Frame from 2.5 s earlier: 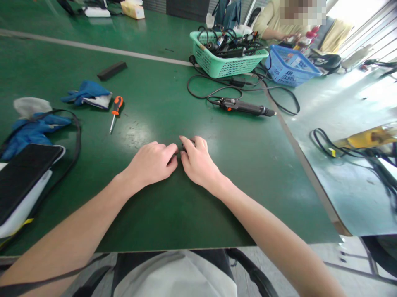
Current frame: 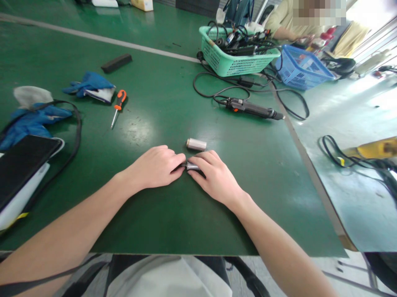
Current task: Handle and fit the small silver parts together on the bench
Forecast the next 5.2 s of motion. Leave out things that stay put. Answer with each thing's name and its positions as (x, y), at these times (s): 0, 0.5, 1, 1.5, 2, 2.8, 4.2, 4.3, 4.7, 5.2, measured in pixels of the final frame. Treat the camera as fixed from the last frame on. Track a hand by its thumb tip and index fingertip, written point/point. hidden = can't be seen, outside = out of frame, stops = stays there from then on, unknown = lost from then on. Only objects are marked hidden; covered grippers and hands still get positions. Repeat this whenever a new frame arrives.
small silver motor with thin shaft: (193, 166) (193, 166) (193, 166) (193, 167) (193, 167) (194, 166) (195, 166) (195, 166) (197, 162) (230, 152)
right hand: (191, 172)/(187, 164) (192, 171)/(187, 164) (192, 171)/(187, 165) (192, 171)/(187, 164) (192, 171)/(186, 165) (193, 170)/(188, 164) (194, 170)/(190, 165) (194, 170)/(190, 165) (196, 171)/(186, 167) (262, 144)/(255, 139)

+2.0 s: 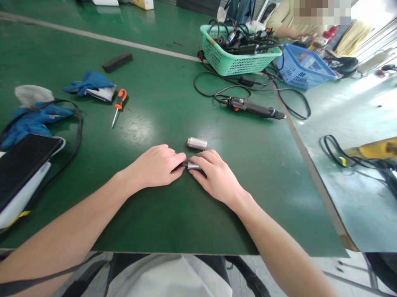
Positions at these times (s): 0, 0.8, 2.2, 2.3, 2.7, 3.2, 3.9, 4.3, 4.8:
small silver motor with thin shaft: (194, 166) (195, 165) (196, 165) (196, 165) (198, 161) (231, 152) (266, 141) stops
left hand: (183, 166)/(177, 166) (182, 166)/(177, 166) (182, 166)/(177, 166) (182, 165)/(178, 166) (185, 166)/(177, 166) (186, 165)/(179, 166) (173, 134)/(197, 153) (186, 151)/(190, 156) (196, 169)/(191, 171)
right hand: (192, 170)/(187, 164) (194, 170)/(189, 163) (195, 169)/(190, 164) (195, 169)/(190, 164) (197, 170)/(186, 166) (263, 144)/(256, 138) (262, 144)/(265, 132) (275, 137)/(273, 130) (228, 146)/(221, 141)

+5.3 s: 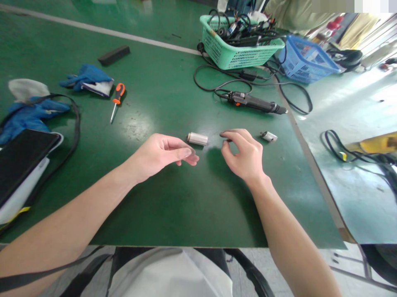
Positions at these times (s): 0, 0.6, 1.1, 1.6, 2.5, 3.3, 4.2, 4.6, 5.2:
larger silver cylindrical motor: (198, 139) (198, 139) (198, 139) (198, 139) (198, 139) (197, 151) (197, 154) stops
left hand: (194, 154)/(196, 158) (196, 155)/(200, 158) (194, 152)/(198, 158) (164, 125)/(165, 129) (151, 121)/(145, 120) (168, 136)/(168, 138) (180, 149)/(181, 151) (183, 155)/(181, 154) (184, 155)/(181, 155)
right hand: (226, 143)/(218, 138) (224, 145)/(216, 140) (224, 145)/(215, 142) (222, 147)/(214, 144) (219, 148)/(210, 141) (196, 156)/(192, 148) (197, 160)/(192, 152) stops

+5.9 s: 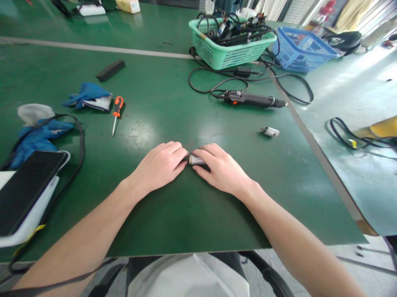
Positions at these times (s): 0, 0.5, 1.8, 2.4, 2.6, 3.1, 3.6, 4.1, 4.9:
larger silver cylindrical motor: (198, 160) (198, 159) (198, 159) (198, 160) (198, 161) (235, 139) (258, 135) (264, 141) (264, 141)
left hand: (185, 161)/(184, 160) (184, 160)/(183, 160) (183, 160)/(182, 162) (186, 161)/(182, 161) (186, 162)/(180, 163) (187, 161)/(183, 162) (184, 158)/(184, 161) (189, 165)/(182, 168) (48, 189)/outside
right hand: (196, 166)/(191, 158) (197, 166)/(191, 157) (197, 165)/(191, 157) (196, 166)/(190, 158) (196, 166)/(190, 158) (234, 143)/(228, 135) (253, 136)/(248, 126) (211, 152)/(204, 147) (209, 157)/(203, 150)

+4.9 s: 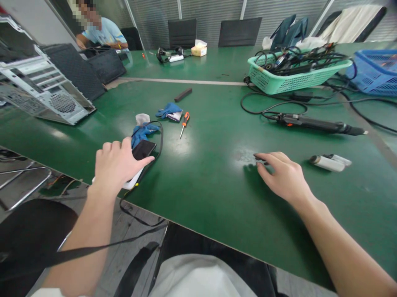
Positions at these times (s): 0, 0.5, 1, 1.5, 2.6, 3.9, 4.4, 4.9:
left hand: (155, 158)/(133, 146) (156, 156)/(135, 147) (152, 156)/(133, 146) (136, 152)/(127, 141) (119, 164)/(125, 154) (114, 172)/(119, 161) (111, 173)/(119, 163) (112, 175)/(119, 161)
right hand: (259, 164)/(254, 157) (257, 165)/(251, 158) (256, 165)/(250, 158) (257, 165)/(252, 158) (251, 173)/(251, 167) stops

